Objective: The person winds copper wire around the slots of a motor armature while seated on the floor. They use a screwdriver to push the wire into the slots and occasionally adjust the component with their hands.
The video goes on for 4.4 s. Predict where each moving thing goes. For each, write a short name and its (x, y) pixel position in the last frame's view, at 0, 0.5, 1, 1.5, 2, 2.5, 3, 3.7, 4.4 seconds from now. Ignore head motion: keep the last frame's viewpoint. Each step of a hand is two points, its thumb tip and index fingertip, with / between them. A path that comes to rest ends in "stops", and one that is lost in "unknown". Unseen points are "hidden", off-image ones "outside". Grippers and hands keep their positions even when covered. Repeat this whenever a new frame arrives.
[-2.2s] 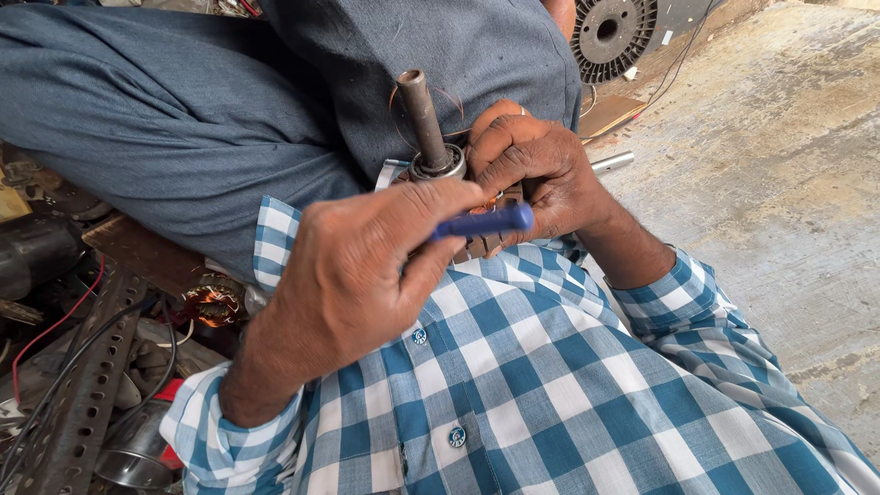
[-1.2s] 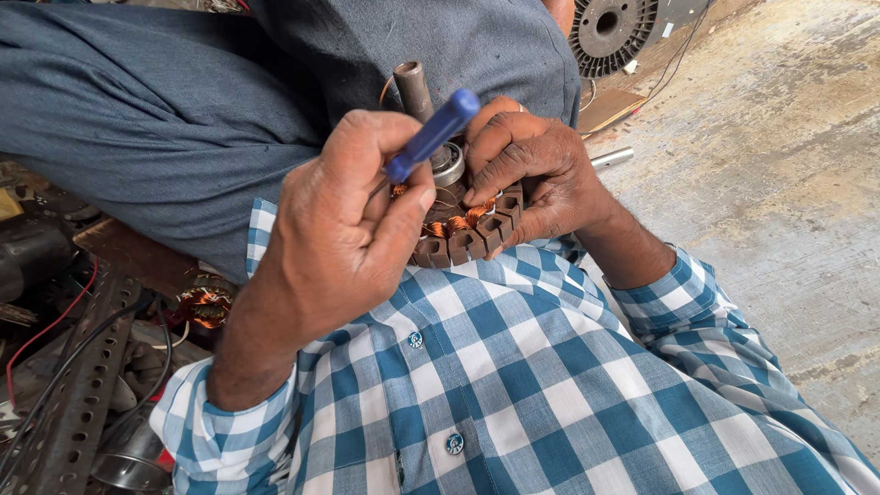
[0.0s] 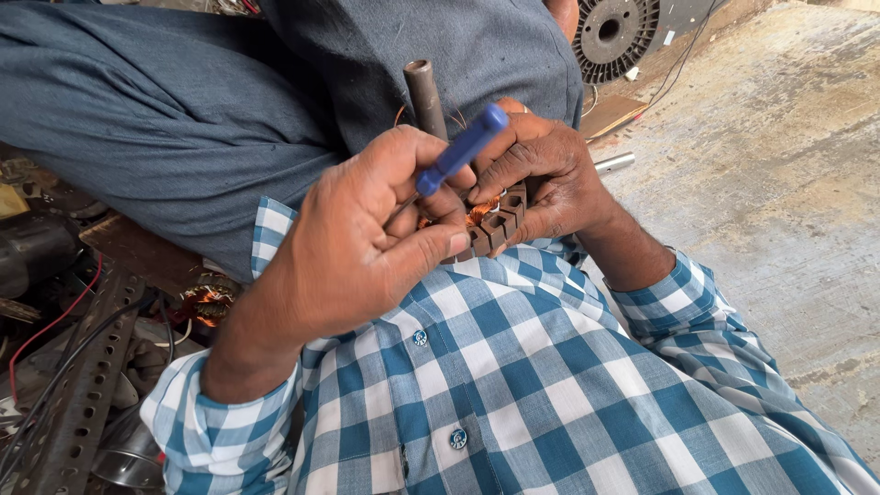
blue-handled screwdriver: (435, 176) (448, 184) (412, 174) (345, 165) (189, 122) (330, 254) (45, 416) (272, 353) (406, 315)
motor armature with copper windings and steel shaft: (463, 205) (460, 210) (454, 208) (449, 209) (449, 206) stops
left hand: (461, 229)/(454, 176) (457, 191)/(455, 154) (426, 206)/(430, 169) (378, 197)/(369, 160) (245, 111)/(203, 98) (408, 268)/(366, 248) (155, 450)/(199, 435) (188, 339)/(219, 317) (420, 288)/(407, 254)

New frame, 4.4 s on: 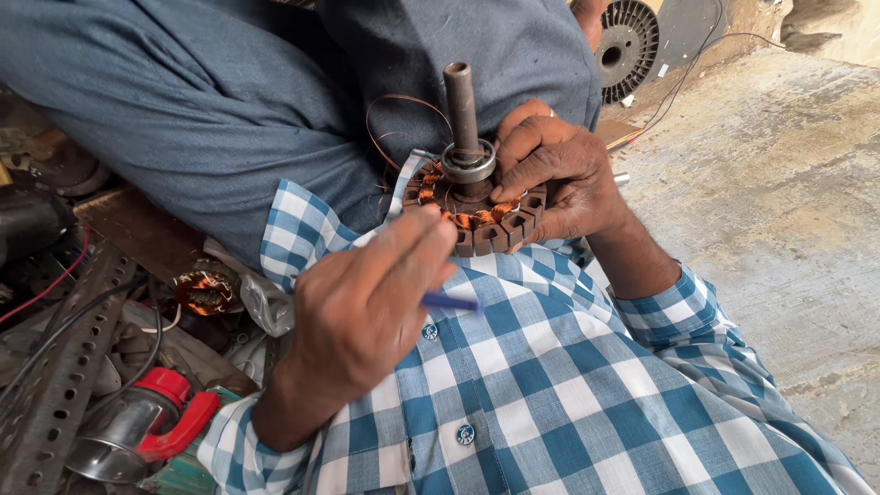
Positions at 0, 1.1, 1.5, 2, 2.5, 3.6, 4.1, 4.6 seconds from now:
blue-handled screwdriver: (432, 300) (344, 349) (398, 377) (419, 387) (427, 414) (398, 275) (336, 310) (428, 378)
motor armature with copper windings and steel shaft: (472, 193) (461, 205) (464, 204) (463, 205) (466, 201) (462, 209) (447, 203) (447, 197)
left hand: (445, 274)/(438, 238) (408, 346)/(395, 320) (439, 345)/(439, 324) (458, 336)/(465, 314) (465, 329)/(464, 312) (447, 244)/(419, 232) (394, 281)/(366, 264) (455, 328)/(453, 306)
right hand: (515, 251)/(505, 198) (501, 257)/(491, 213) (499, 256)/(495, 214) (499, 255)/(496, 214) (504, 254)/(498, 211) (484, 259)/(490, 216) (459, 260)/(465, 204) (471, 271)/(469, 198)

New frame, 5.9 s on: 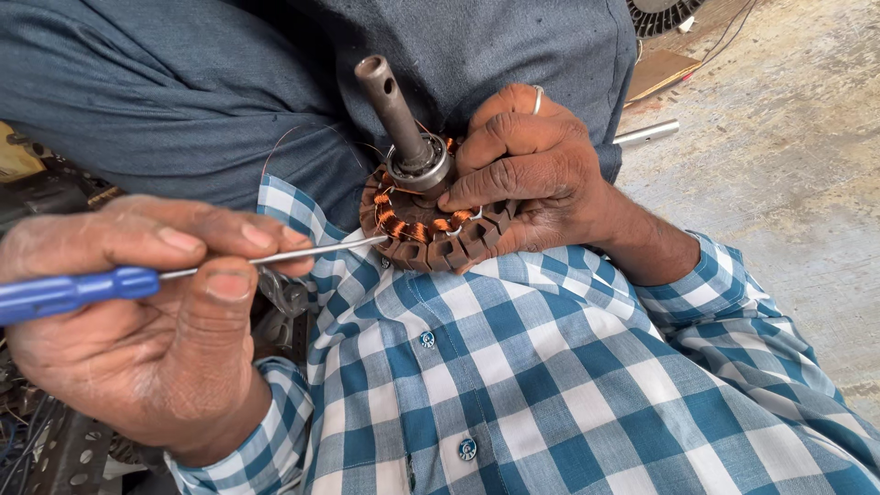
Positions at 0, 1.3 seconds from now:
blue-handled screwdriver: (137, 282) (291, 352)
motor armature with copper windings and steel shaft: (430, 199) (431, 181)
left hand: (244, 251)/(200, 228) (355, 306)/(317, 300)
right hand: (463, 273)/(453, 203) (469, 268)/(452, 181)

